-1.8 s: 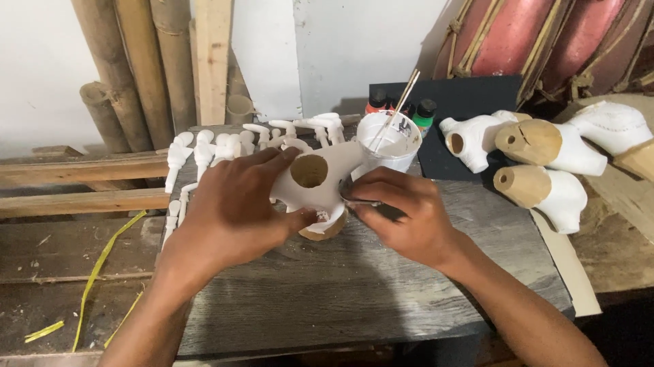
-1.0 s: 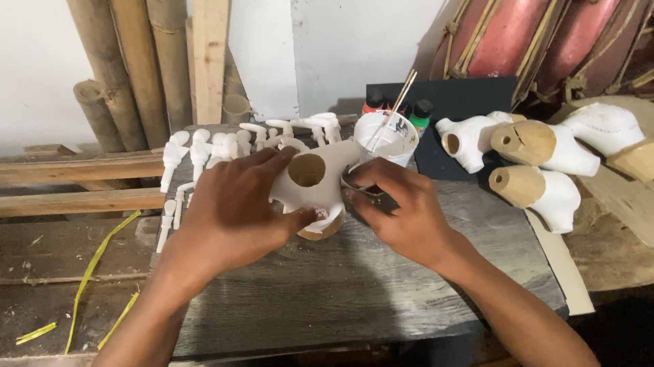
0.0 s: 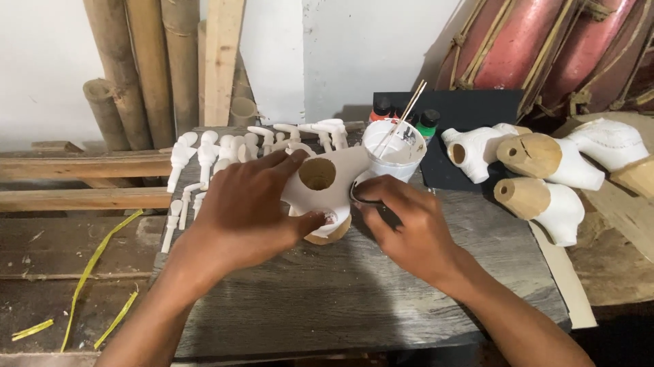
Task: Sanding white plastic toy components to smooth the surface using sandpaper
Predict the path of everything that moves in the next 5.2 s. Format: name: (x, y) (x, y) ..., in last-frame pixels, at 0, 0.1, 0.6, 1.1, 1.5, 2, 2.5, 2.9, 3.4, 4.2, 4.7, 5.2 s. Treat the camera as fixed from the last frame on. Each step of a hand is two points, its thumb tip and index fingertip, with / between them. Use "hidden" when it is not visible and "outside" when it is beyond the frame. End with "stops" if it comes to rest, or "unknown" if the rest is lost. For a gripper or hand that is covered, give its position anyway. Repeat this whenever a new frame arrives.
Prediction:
gray sandpaper piece: (363, 194) (364, 196) (366, 199) (366, 196) (366, 205) (366, 197) (362, 199) (362, 195) (384, 244) (372, 256) (384, 229) (391, 213)
left hand: (329, 214)/(306, 151) (327, 215)/(304, 151) (327, 216)/(304, 150) (328, 215)/(303, 152) (326, 214)/(303, 150) (329, 215)/(305, 151) (327, 216)/(303, 150) (330, 216)/(304, 150) (330, 216)/(306, 150) (328, 215)/(307, 146) (314, 217)/(310, 155) (284, 171)/(300, 155)
right hand: (365, 202)/(359, 198) (361, 204)/(360, 198) (360, 204)/(360, 197) (357, 203)/(362, 196) (354, 213)/(360, 202) (355, 208)/(356, 196) (363, 201)/(360, 198) (366, 202)/(360, 195) (379, 248)/(354, 179) (357, 251)/(350, 192) (377, 228)/(354, 186) (383, 213)/(372, 174)

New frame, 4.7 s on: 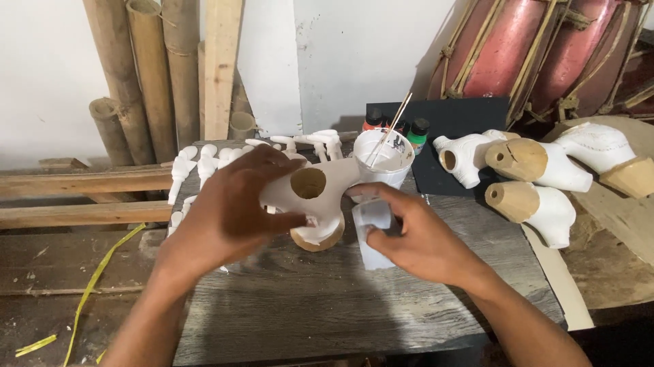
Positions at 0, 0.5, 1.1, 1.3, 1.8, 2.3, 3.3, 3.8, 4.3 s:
gray sandpaper piece: (375, 233) (380, 218) (376, 199) (376, 195) (344, 217) (334, 242) (321, 250) (317, 251) (331, 240)
left hand: (306, 222)/(302, 163) (277, 179)/(293, 164) (305, 225)/(302, 164) (313, 216)/(303, 170) (310, 207)/(300, 173) (310, 209)/(302, 174) (304, 216)/(297, 172) (302, 216)/(298, 181) (305, 216)/(298, 188)
right hand: (368, 232)/(346, 193) (373, 217)/(361, 180) (372, 203)/(381, 190) (367, 204)/(370, 194) (325, 242)/(323, 236) (315, 270)/(298, 268) (303, 273)/(295, 266) (297, 270)/(293, 269) (309, 275)/(307, 272)

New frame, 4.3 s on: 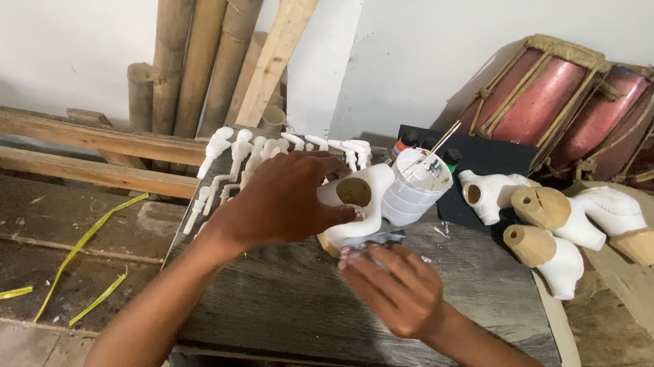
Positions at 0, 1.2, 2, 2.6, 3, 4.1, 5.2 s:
gray sandpaper piece: (372, 244) (356, 255) (359, 251) (421, 239) (425, 205) (394, 268) (395, 269)
left hand: (358, 216)/(351, 188) (356, 213)/(357, 191) (356, 215)/(352, 187) (366, 218)/(356, 175) (375, 225)/(359, 164) (370, 244)/(364, 161) (373, 246)/(363, 183)
right hand: (344, 273)/(344, 270) (338, 271)/(337, 264) (338, 276)/(327, 267) (420, 261)/(428, 251) (446, 202)/(440, 197) (386, 254)/(385, 232) (388, 252)/(388, 232)

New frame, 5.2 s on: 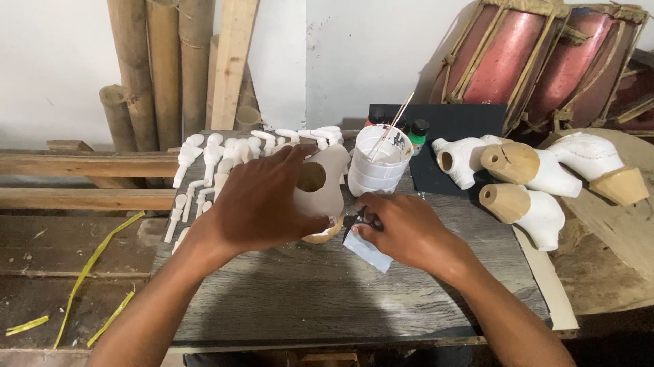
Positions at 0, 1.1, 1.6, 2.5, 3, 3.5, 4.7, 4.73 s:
large white puppet torso with wide neck hole: (320, 192) (221, 203) (213, 210) (214, 204) (213, 202) (211, 201) (205, 201) (205, 201)
left hand: (331, 224)/(316, 165) (239, 235)/(208, 157) (220, 239)/(198, 164) (217, 238)/(211, 160) (219, 235)/(206, 158) (246, 201)/(230, 130) (339, 207)/(348, 191) (340, 207)/(348, 192)
right hand: (357, 230)/(358, 211) (356, 230)/(357, 213) (358, 232)/(359, 212) (359, 232)/(360, 213) (359, 234)/(360, 214) (357, 234)/(361, 215) (370, 225)/(370, 209) (370, 226)/(370, 209)

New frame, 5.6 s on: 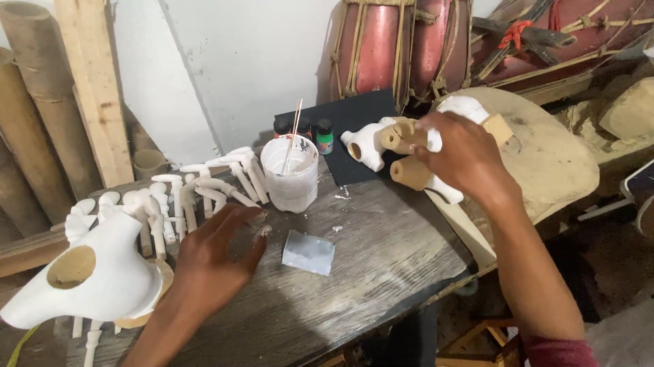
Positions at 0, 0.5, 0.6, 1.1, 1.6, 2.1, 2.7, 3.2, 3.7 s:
white puppet torso with tan tapered base: (426, 178) (426, 178) (426, 178) (426, 173) (429, 175) (422, 186) (423, 189) (422, 194) (424, 195)
white puppet torso with cracked tan base: (422, 137) (410, 137) (407, 138) (390, 146) stops
right hand: (417, 147)/(422, 128) (397, 154)/(396, 121) (402, 154)/(397, 121) (405, 193)/(422, 153) (415, 195)/(414, 153) (398, 207)/(403, 158) (398, 208)/(400, 165) (403, 210)/(400, 171) (406, 210)/(403, 170)

